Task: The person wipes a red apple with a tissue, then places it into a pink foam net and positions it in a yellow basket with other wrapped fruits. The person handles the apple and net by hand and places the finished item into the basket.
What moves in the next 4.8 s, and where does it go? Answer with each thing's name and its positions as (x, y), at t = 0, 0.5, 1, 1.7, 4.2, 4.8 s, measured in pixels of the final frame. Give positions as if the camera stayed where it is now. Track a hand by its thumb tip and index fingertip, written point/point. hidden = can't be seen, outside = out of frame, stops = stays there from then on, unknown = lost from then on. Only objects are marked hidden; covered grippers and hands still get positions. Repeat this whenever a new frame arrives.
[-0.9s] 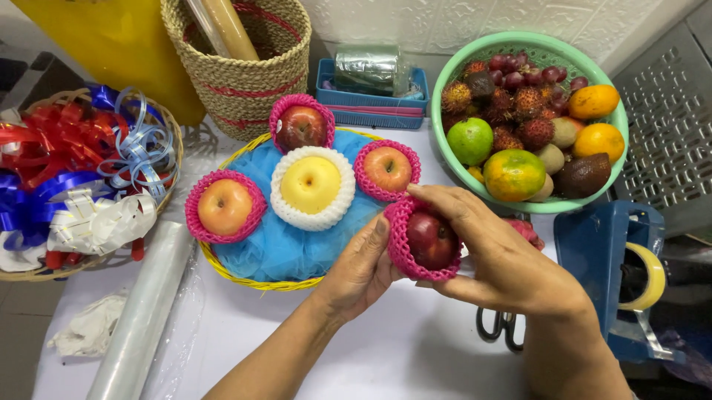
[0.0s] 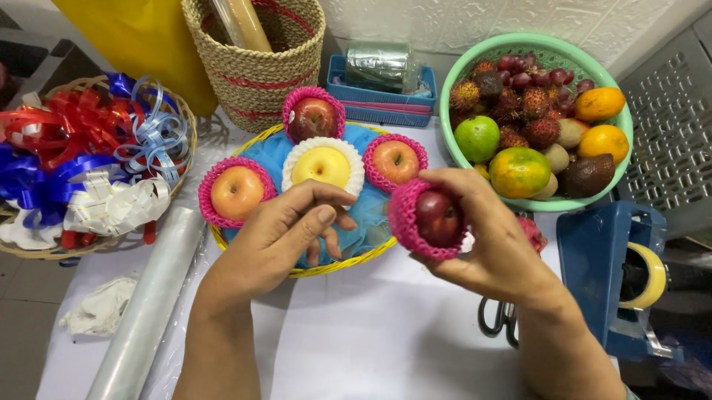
dark red apple in pink foam net: (432, 219) (356, 239) (349, 244) (344, 243) (348, 239) (347, 246)
left hand: (329, 211)/(352, 205) (338, 274)/(331, 221) (338, 274)/(332, 214) (337, 266)/(335, 213) (330, 253)/(329, 215) (326, 258)/(326, 223)
right hand: (414, 252)/(422, 177) (345, 267)/(353, 205) (333, 272)/(347, 210) (343, 280)/(344, 207) (594, 366)/(596, 369) (658, 312)/(654, 316)

